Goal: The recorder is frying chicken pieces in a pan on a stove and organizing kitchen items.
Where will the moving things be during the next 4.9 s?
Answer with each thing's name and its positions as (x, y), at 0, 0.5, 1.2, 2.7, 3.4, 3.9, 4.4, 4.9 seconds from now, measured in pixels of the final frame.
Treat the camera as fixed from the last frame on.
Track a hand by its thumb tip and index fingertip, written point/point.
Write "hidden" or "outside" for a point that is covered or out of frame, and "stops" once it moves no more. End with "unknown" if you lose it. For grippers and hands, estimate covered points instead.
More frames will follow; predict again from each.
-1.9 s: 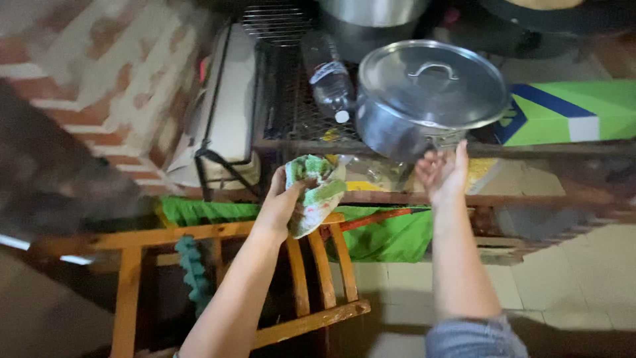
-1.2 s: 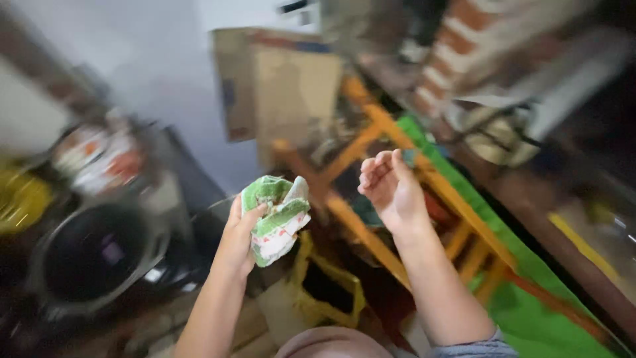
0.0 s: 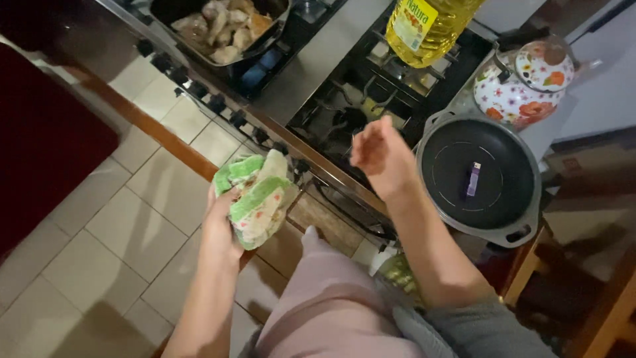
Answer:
green and white patterned kitchen towel: (256, 198) (267, 149) (214, 180) (219, 173) (203, 169) (203, 161) (204, 161) (201, 166)
purple lighter: (473, 180) (385, 131) (296, 82) (300, 2) outside outside (294, 1) outside
left hand: (236, 192)/(233, 168) (257, 142)/(260, 127) (190, 154)/(209, 164) (207, 146)/(211, 150) (192, 133)/(196, 141) (181, 133)/(184, 143) (182, 129)/(183, 143) (213, 126)/(210, 141)
right hand: (390, 117)/(371, 137) (418, 159)/(436, 157) (319, 76)/(309, 76) (313, 3)/(313, 21) outside/(320, 15) (305, 9)/(318, 20) (297, 14)/(311, 24) outside/(317, 3)

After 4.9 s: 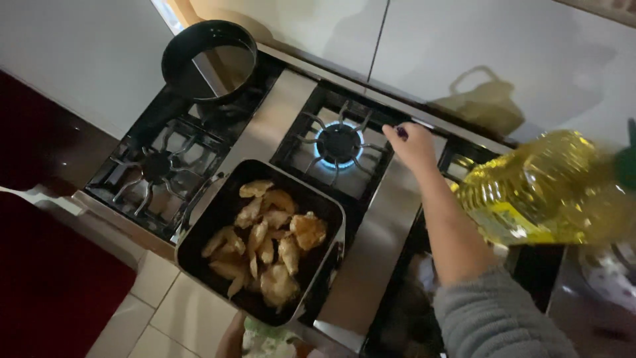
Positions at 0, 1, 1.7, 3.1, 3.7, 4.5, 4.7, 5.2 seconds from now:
green and white patterned kitchen towel: (268, 340) (169, 335) (104, 314) outside outside outside outside outside
purple lighter: (399, 131) (415, 273) outside outside stops
left hand: (275, 282)/(268, 290) (103, 332)/(151, 295) (44, 326)/(76, 289) (189, 352)/(176, 326) outside outside outside (142, 343)/(134, 308)
right hand: (386, 127)/(399, 134) (405, 283)/(412, 280) outside outside outside outside outside outside

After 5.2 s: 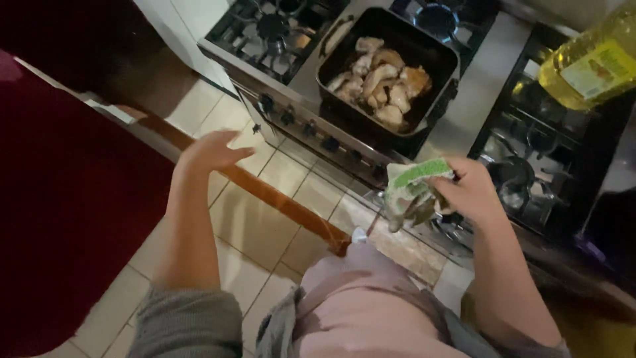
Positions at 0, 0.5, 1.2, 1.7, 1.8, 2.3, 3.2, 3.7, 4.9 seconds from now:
green and white patterned kitchen towel: (416, 190) (382, 185) (383, 140) (373, 84) (368, 79) (363, 76) (394, 17) outside (328, 64)
square two-handled pan with chicken pieces: (388, 73) (388, 73) (388, 73) (388, 73) (388, 73) (373, 51) outside outside outside
left hand: (256, 154)/(240, 138) (365, 230)/(375, 166) (278, 133)/(280, 111) (275, 45)/(275, 28) (277, 45)/(278, 35) (297, 9)/(303, 32) outside outside outside/(293, 0)
right hand: (431, 178)/(426, 173) (394, 183)/(388, 172) (479, 180)/(505, 151) (468, 132)/(480, 117) (451, 133)/(454, 119) (433, 129)/(435, 128) (455, 55)/(454, 60) (469, 16)/(467, 21) (330, 52)/(335, 48)

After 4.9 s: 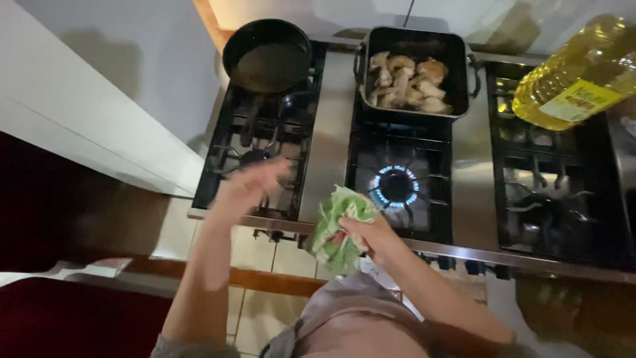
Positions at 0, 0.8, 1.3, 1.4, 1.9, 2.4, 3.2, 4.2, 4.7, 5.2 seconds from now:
green and white patterned kitchen towel: (342, 228) (366, 252) (391, 252) (401, 243) (479, 221) (500, 227) (541, 255) (548, 263) (541, 251) (465, 221)
round black frying pan with oil: (266, 57) (256, 56) (265, 73) (267, 81) (289, 114) (319, 144) (395, 177) (393, 179) (408, 178) (408, 178)
left hand: (270, 187)/(280, 183) (250, 125)/(232, 122) (241, 142)/(235, 145) (241, 148)/(236, 145) (248, 191)/(236, 179) (257, 220)/(251, 207) (313, 230)/(310, 211) (298, 208)/(300, 191) (308, 211)/(308, 184) (451, 245)/(449, 225)
right hand: (342, 221)/(338, 203) (363, 260)/(363, 229) (389, 252)/(395, 227) (399, 243)/(404, 221) (490, 222)/(487, 213) (514, 226)/(516, 210) (551, 256)/(549, 248) (558, 265)/(558, 249) (548, 252)/(546, 251) (432, 276)/(486, 225)

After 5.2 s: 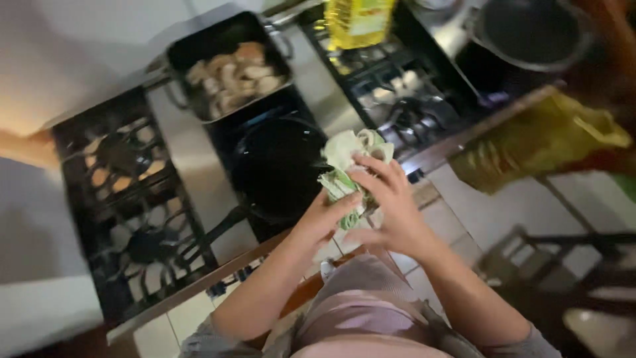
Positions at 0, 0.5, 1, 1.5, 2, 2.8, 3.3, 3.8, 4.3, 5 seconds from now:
green and white patterned kitchen towel: (353, 171) (436, 231) (463, 275) (508, 245) (487, 318) outside outside outside outside (563, 351)
left hand: (355, 197)/(354, 176) (436, 219)/(428, 206) (466, 241)/(480, 270) (505, 195)/(511, 193) (520, 245)/(520, 242) outside outside outside outside (594, 319)/(597, 355)
right hand: (344, 237)/(356, 172) (477, 267)/(508, 230) (497, 285)/(489, 276) (559, 309)/(566, 313) outside outside outside outside outside outside

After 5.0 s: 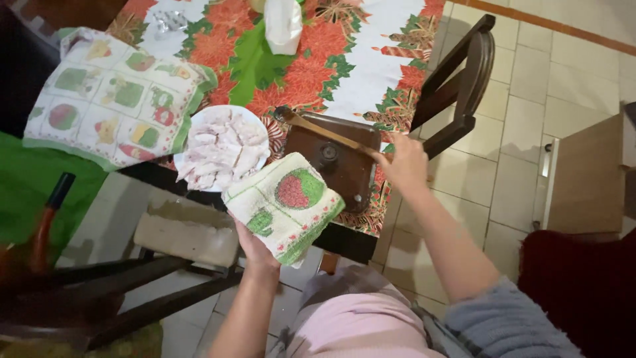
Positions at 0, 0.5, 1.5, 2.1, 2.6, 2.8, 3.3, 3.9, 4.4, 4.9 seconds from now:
green and white patterned kitchen towel: (284, 207) (252, 242) outside hidden hidden hidden hidden hidden hidden hidden
long wooden spoon: (343, 139) (311, 111) outside outside hidden hidden hidden hidden hidden hidden
left hand: (237, 208)/(264, 186) (209, 280)/(231, 239) outside unknown
right hand: (372, 157)/(390, 138) (359, 161)/(367, 152) outside outside unknown

